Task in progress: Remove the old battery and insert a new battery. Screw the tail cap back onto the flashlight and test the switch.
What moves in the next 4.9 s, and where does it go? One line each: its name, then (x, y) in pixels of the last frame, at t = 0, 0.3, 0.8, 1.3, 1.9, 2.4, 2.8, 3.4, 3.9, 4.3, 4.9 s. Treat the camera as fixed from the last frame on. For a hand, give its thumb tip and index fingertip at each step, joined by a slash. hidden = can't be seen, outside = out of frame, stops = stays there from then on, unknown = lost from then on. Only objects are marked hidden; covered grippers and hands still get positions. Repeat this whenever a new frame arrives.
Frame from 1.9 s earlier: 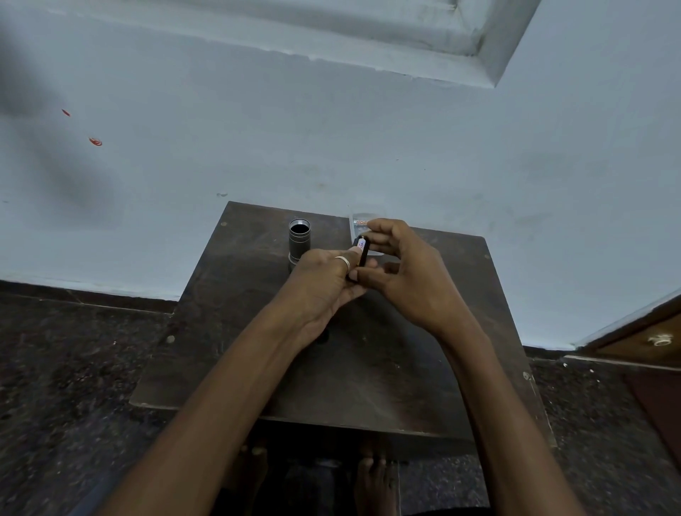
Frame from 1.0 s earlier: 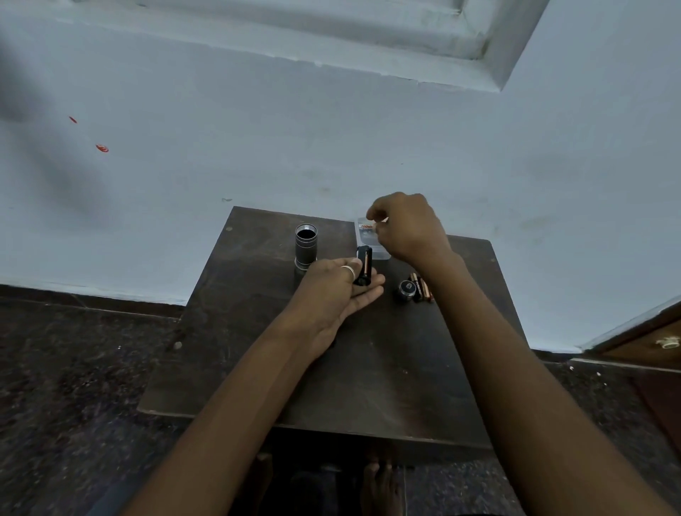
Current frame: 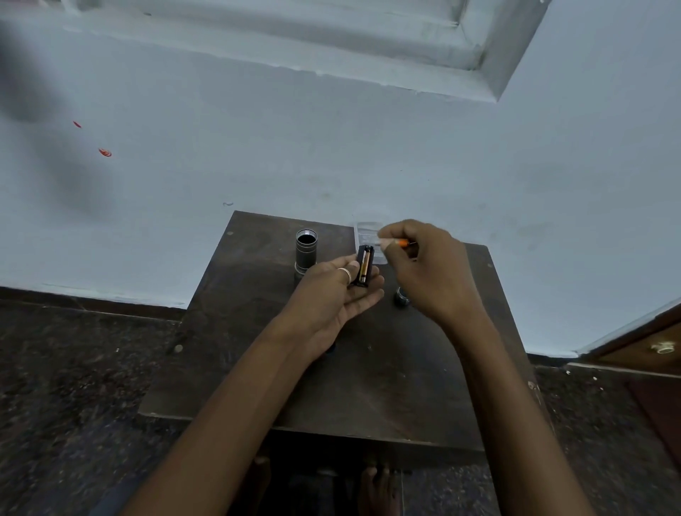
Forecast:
silver flashlight: (305, 255) (305, 255) (305, 255) (305, 255) (305, 255) (305, 255) (308, 252) (311, 248) (340, 256) stops
black battery holder: (364, 266) (364, 268) (362, 264) (362, 262) (364, 261) (374, 265) (386, 250) (402, 248) (380, 247) hidden hidden
orange and silver battery: (396, 243) (380, 260) (372, 256) (366, 257) (366, 257) hidden hidden hidden hidden hidden hidden
left hand: (355, 267)/(370, 261) (359, 268)/(379, 257) (359, 265)/(379, 254) (358, 260)/(378, 253) (372, 261)/(383, 258) (380, 277)/(389, 254) (349, 252)/(328, 217) (315, 259)/(310, 243) (339, 268)/(345, 238) (342, 269)/(347, 241) (339, 267)/(340, 237)
right hand: (390, 240)/(379, 233) (384, 262)/(367, 255) (367, 262)/(373, 241) (361, 283)/(370, 235) (369, 280)/(366, 243) (372, 257)/(380, 252) (399, 238)/(401, 241) (407, 247)/(401, 243) (395, 239)/(400, 240) (377, 240)/(378, 244) (401, 303)/(406, 286)

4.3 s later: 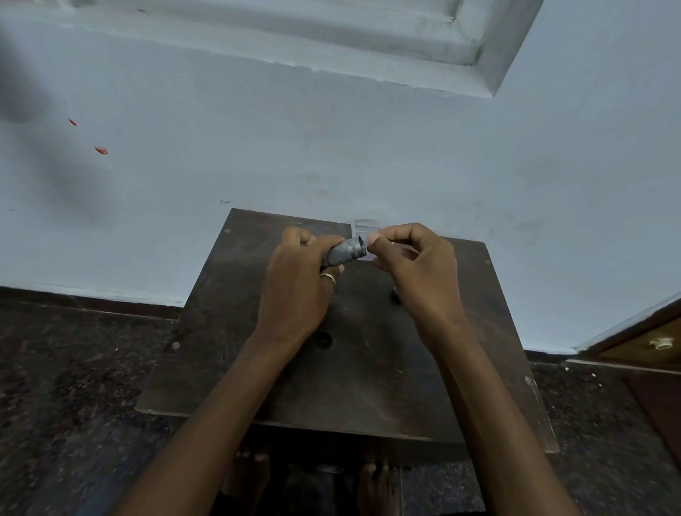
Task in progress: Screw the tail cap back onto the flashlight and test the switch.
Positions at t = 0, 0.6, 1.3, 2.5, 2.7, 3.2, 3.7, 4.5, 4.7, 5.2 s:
flashlight tail cap: (396, 295) (403, 290) (389, 240) (371, 253) (370, 254) (374, 259) (371, 256) stops
right hand: (373, 236)/(375, 240) (398, 299)/(404, 282) (384, 250)/(384, 228) (376, 266)/(372, 240) (373, 263)/(371, 245) (377, 232)/(379, 279) (370, 268)/(368, 254) (369, 256)/(370, 267) (372, 238)/(373, 279) (369, 252)/(372, 270)

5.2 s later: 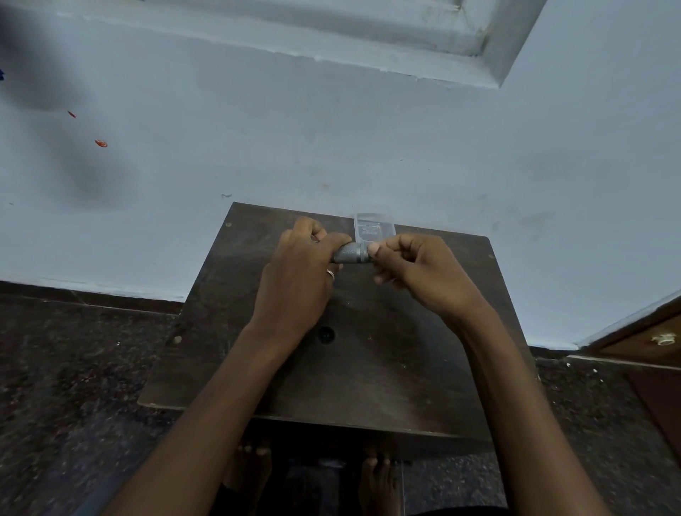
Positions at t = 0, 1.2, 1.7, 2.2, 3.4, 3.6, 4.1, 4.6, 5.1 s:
silver flashlight: (344, 253) (344, 251) (342, 251) (344, 252) (345, 254) (346, 255) (346, 251) (363, 232) (370, 233)
flashlight tail cap: (371, 252) (372, 248) (370, 247) (369, 249) (369, 251) (372, 251) (375, 244) (403, 220) (412, 223)
left hand: (332, 264)/(347, 235) (333, 261)/(347, 234) (334, 261)/(346, 234) (332, 261)/(347, 235) (336, 262)/(348, 237) (337, 263)/(351, 237) (348, 263)/(351, 228) (354, 247)/(346, 231) (272, 185)/(319, 210)
right hand: (372, 245)/(375, 264) (368, 257)/(374, 253) (366, 261)/(367, 245) (368, 243)/(374, 259) (367, 244)/(374, 264) (365, 249)/(369, 251) (366, 241)/(369, 240) (393, 214)/(403, 219) (397, 215)/(413, 223)

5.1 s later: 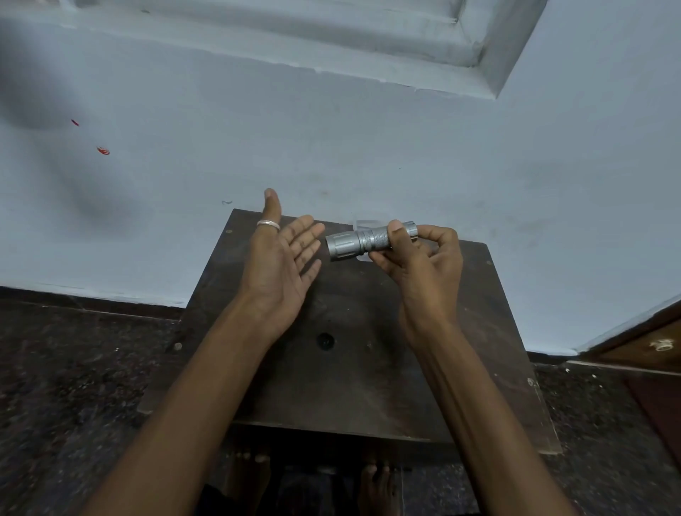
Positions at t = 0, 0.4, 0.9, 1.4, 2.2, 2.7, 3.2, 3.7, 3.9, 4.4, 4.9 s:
silver flashlight: (369, 240) (376, 237) (400, 233) (413, 228) (407, 225) (402, 226) (412, 208) (411, 214) (412, 228) (407, 224) (406, 225)
flashlight tail cap: (411, 231) (417, 226) (442, 223) (456, 219) (448, 215) (444, 215) (452, 211) (452, 206) (446, 204) (452, 210) (451, 214)
left hand: (272, 194)/(319, 217) (258, 189)/(310, 213) (246, 188)/(304, 213) (239, 184)/(303, 210) (243, 182)/(306, 210) (247, 185)/(307, 212) (243, 185)/(307, 210) (241, 185)/(304, 211) (242, 185)/(304, 212) (247, 185)/(306, 213) (241, 187)/(304, 212)
right hand: (396, 223)/(412, 230) (403, 221)/(416, 223) (428, 216)/(442, 223) (443, 212)/(458, 219) (437, 210)/(449, 215) (428, 210)/(442, 215) (429, 211)/(447, 205) (433, 207)/(449, 201) (428, 205)/(445, 194) (439, 201)/(450, 204) (438, 205)/(441, 216)

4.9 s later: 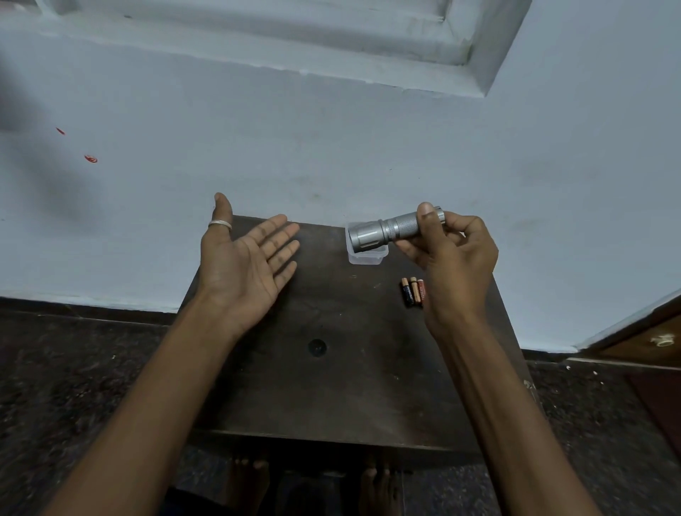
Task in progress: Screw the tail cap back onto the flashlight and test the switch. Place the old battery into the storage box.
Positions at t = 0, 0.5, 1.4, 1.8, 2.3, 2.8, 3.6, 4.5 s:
silver flashlight: (395, 229) (375, 240) (235, 191) (231, 199) stops
flashlight tail cap: (439, 217) (412, 218) (233, 167) (227, 175) stops
black and copper battery: (406, 293) (406, 293) (406, 293) (406, 293) (406, 293) (406, 285) (370, 227) hidden
pair of gold and red batteries: (419, 291) (419, 291) (419, 291) (419, 291) (419, 291) (419, 285) (409, 248) (362, 242)
left hand: (227, 194)/(293, 216) (338, 239)/(339, 229) (228, 218)/(232, 197) (230, 226)/(232, 208) (301, 258)/(295, 246) (410, 290)/(400, 284) (352, 225)/(351, 217) (342, 226)/(343, 216)
right hand: (427, 207)/(431, 219) (397, 212)/(409, 215) (232, 208)/(242, 200) (230, 217)/(243, 206) (323, 241)/(330, 247) (419, 285)/(432, 297) (421, 251)/(417, 248) (364, 234)/(365, 222)

